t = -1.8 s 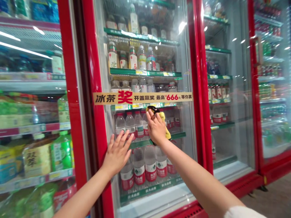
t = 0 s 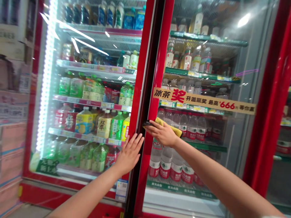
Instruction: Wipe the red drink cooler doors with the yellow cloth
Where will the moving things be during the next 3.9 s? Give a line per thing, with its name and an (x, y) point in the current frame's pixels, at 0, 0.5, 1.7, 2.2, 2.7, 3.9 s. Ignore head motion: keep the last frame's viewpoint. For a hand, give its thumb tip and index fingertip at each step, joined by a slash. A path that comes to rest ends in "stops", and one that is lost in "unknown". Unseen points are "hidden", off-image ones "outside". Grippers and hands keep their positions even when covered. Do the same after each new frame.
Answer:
yellow cloth with black trim: (165, 127) (163, 127) (193, 107) (222, 109) (241, 112) (250, 115)
left hand: (141, 153)/(145, 138) (141, 142)/(141, 126) (165, 119)/(166, 104) (190, 117)/(192, 104) (193, 115)/(197, 100) (196, 114)/(200, 98)
right hand: (154, 135)/(145, 130) (150, 137)/(143, 133) (180, 107)/(178, 96) (209, 109)/(209, 98) (221, 115)/(223, 103) (243, 118)/(242, 105)

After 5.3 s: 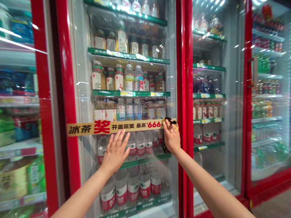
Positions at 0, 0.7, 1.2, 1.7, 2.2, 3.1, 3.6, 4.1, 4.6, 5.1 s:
yellow cloth with black trim: (170, 129) (153, 131) (143, 134) (135, 136) (122, 141) (103, 135) (95, 137) (91, 127) (108, 124) (128, 118)
left hand: (130, 147)/(130, 133) (124, 149)/(123, 134) (118, 151)/(116, 137) (108, 153)/(108, 138) (94, 160)/(95, 144) (81, 172)/(79, 156) (82, 174)/(79, 161) (78, 160)/(72, 146) (84, 143)/(77, 127) (107, 136)/(104, 123)
right hand: (166, 132)/(162, 123) (146, 133)/(141, 123) (134, 140)/(126, 132) (124, 144)/(115, 137) (110, 152)/(100, 145) (85, 147)/(73, 143) (73, 152)/(64, 153) (79, 132)/(67, 126) (95, 129)/(85, 121) (119, 121)/(111, 112)

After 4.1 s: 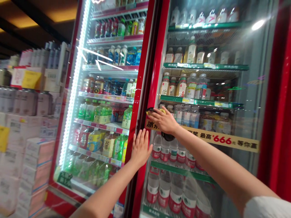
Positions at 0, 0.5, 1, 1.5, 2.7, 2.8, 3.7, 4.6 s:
yellow cloth with black trim: (163, 120) (175, 121) (195, 119) (223, 121) (259, 157) (265, 159) (237, 132) (229, 123)
left hand: (150, 143)/(148, 131) (158, 131)/(155, 118) (174, 131)/(173, 119) (195, 137)/(195, 123) (254, 157)/(250, 141) (266, 154)/(258, 137) (247, 145)/(264, 134) (237, 133)/(248, 121)
right hand: (155, 121)/(148, 115) (166, 122)/(159, 115) (186, 120)/(180, 111) (211, 120)/(205, 110) (264, 144)/(260, 129) (271, 139)/(261, 127) (277, 153)/(259, 135) (261, 148)/(251, 134)

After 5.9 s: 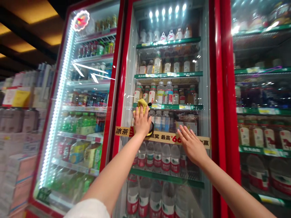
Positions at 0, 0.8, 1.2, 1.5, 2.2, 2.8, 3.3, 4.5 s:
yellow cloth with black trim: (144, 114) (121, 118) (122, 125) (121, 125) (129, 103) (154, 108) (166, 109) (201, 75)
left hand: (151, 118)/(148, 108) (127, 119)/(123, 111) (129, 125)/(123, 117) (129, 125)/(123, 117) (136, 110)/(133, 100) (157, 116)/(166, 109) (170, 116)/(180, 114) (200, 80)/(214, 79)
right hand: (183, 141)/(176, 130) (178, 143)/(176, 130) (179, 143)/(177, 130) (179, 143)/(177, 131) (175, 146)/(177, 132) (193, 132)/(182, 126) (201, 132)/(194, 130) (235, 107)/(221, 101)

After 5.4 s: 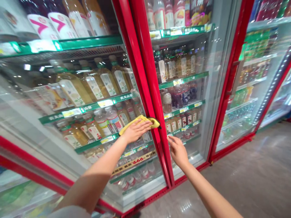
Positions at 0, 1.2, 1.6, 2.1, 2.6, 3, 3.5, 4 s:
yellow cloth with black trim: (139, 124) (119, 138) (109, 148) (83, 160) (74, 178) (65, 185) (71, 190) (64, 181)
left hand: (143, 132)/(150, 129) (125, 146)/(129, 137) (114, 157)/(118, 148) (97, 162)/(91, 155) (86, 171)/(71, 172) (74, 177)/(55, 185) (72, 184)/(53, 193) (76, 174)/(63, 172)
right hand: (173, 146)/(165, 137) (149, 146)/(137, 139) (138, 152)/(126, 148) (126, 161)/(116, 158) (110, 168)/(98, 165) (110, 170)/(100, 166) (103, 170)/(89, 169) (97, 168)/(83, 167)

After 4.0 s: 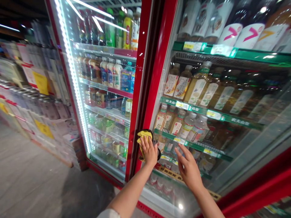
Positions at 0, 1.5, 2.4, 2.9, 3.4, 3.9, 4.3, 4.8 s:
yellow cloth with black trim: (146, 142) (171, 139) (202, 137) (216, 148) (222, 156) (231, 148) (227, 149) (215, 146)
left hand: (154, 143)/(148, 134) (171, 146)/(184, 147) (202, 148)/(219, 146) (219, 158)/(236, 159) (229, 168)/(236, 170) (239, 162)/(257, 163) (232, 159)/(252, 159) (219, 156)/(232, 153)
right hand: (181, 159)/(173, 149) (204, 176)/(200, 156) (236, 189)/(223, 166) (263, 196)/(256, 171) (283, 202)/(279, 178) (289, 195)/outside (290, 190)/outside (284, 184)/(290, 165)

